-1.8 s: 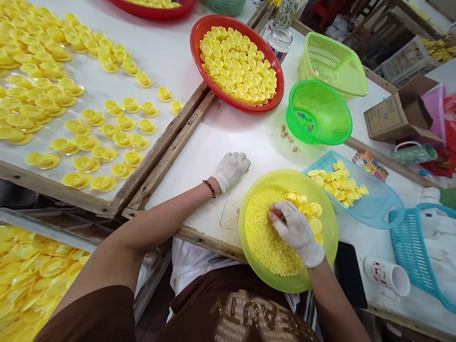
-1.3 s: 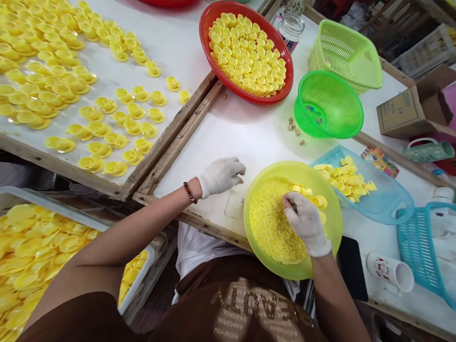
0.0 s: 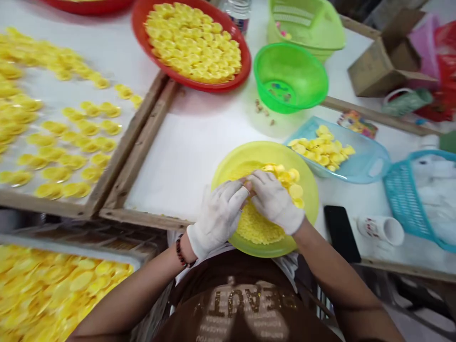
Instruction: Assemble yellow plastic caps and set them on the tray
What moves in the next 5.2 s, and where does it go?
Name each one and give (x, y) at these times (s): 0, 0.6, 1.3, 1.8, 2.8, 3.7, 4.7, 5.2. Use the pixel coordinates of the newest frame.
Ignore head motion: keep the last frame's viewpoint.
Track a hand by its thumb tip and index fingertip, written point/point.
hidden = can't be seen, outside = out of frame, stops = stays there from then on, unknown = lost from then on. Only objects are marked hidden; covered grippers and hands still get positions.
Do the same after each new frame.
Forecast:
yellow plastic cap: hidden hidden (261, 188) (258, 195) (260, 196) (87, 155) hidden hidden
left hand: (242, 201)/(252, 189) (270, 220)/(266, 215) (262, 194)/(265, 182) (256, 198)/(258, 190) (257, 201)/(260, 189) (106, 157)/(94, 149) (259, 163)/(268, 164) (281, 196)/(275, 195)
right hand: (257, 194)/(246, 184) (279, 175)/(276, 173) (268, 185)/(266, 184) (267, 211)/(263, 212) (274, 200)/(264, 200) (266, 191)/(262, 189) (268, 215)/(262, 211) (287, 201)/(282, 199)

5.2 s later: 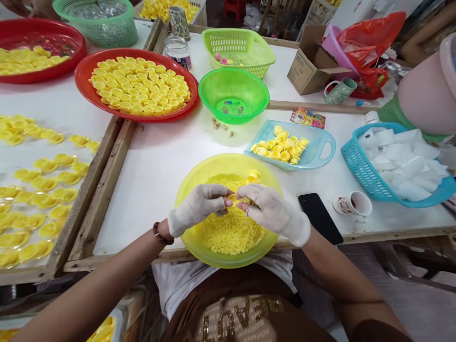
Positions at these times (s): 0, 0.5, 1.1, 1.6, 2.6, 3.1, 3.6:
yellow plastic cap: (233, 199) (227, 203) (221, 196) (222, 198) outside hidden hidden
left hand: (234, 202)/(233, 202) (224, 205)/(225, 203) (217, 194)/(220, 189) (219, 193)/(223, 198) outside unknown
right hand: (242, 205)/(236, 205) (237, 207)/(229, 205) (240, 207)/(239, 206) (231, 203)/(227, 208) unknown

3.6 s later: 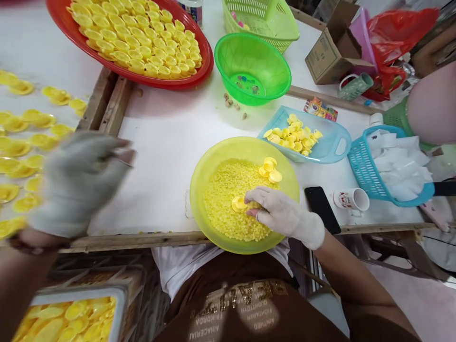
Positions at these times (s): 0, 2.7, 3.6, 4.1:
yellow plastic cap: hidden (238, 206) (237, 199) (232, 194)
right hand: (251, 210)/(246, 209) (250, 217)/(247, 204) (251, 202)/(240, 197) (256, 207)/(252, 212)

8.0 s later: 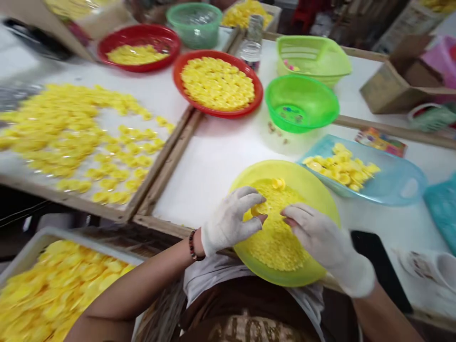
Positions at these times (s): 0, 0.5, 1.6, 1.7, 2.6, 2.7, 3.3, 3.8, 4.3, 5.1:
yellow plastic cap: (261, 209) (117, 138) hidden hidden hidden hidden hidden hidden hidden hidden
yellow plastic cap: (279, 184) hidden (264, 210) (264, 210) (264, 210) (264, 210) (273, 212) (273, 209) (205, 168) (122, 119)
group of assembled yellow caps: (118, 166) (118, 166) (118, 166) (118, 166) (118, 166) (118, 166) (118, 166) (118, 166) (118, 166) (99, 162)
left hand: (259, 213)/(262, 201) (123, 137)/(120, 132) unknown

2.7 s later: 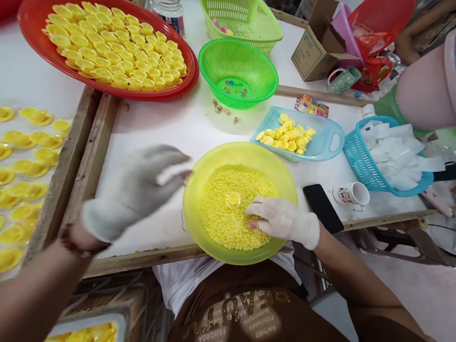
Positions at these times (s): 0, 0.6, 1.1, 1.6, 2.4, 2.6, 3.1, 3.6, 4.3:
yellow plastic cap: (232, 200) (241, 202) (240, 199) (143, 177) outside outside hidden hidden hidden
group of assembled yellow caps: (25, 185) (25, 185) (25, 185) (25, 185) outside outside outside outside outside
left hand: (189, 173)/(187, 159) (237, 208)/(241, 196) (243, 206)/(242, 198) (241, 212)/(237, 195) (8, 250)/outside (11, 247)/outside (16, 235)/outside outside outside
right hand: (250, 221)/(250, 220) (249, 209)/(249, 203) (254, 204)/(249, 201) (256, 210)/(248, 201) outside outside outside outside outside

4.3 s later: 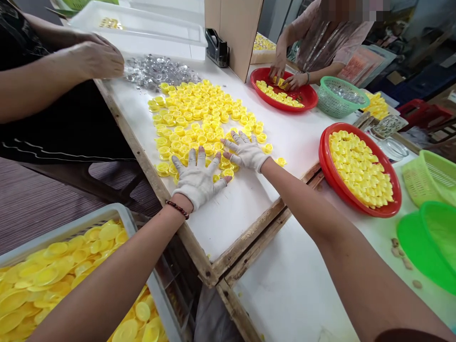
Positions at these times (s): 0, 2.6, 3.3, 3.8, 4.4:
right hand: (223, 156)/(222, 140) outside outside outside unknown

